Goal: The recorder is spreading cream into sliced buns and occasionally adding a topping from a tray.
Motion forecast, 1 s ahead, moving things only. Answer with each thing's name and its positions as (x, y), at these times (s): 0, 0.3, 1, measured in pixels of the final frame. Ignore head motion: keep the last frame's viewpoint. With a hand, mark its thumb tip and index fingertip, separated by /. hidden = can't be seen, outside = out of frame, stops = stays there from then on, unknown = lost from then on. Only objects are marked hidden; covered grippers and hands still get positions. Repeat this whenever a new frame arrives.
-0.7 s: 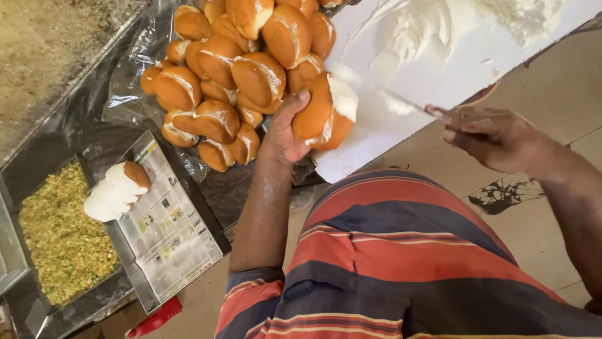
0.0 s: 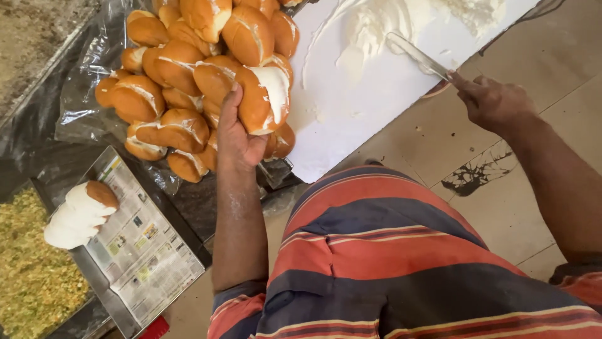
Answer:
cream-filled sliced bun: (262, 99) (272, 93) (285, 94)
metal spreading knife: (438, 69) (404, 122) (394, 91)
left hand: (234, 87)/(249, 77) (244, 90)/(258, 77) (252, 85)/(276, 75)
right hand: (461, 98)/(452, 77) (431, 138)/(417, 123) (410, 123)/(400, 110)

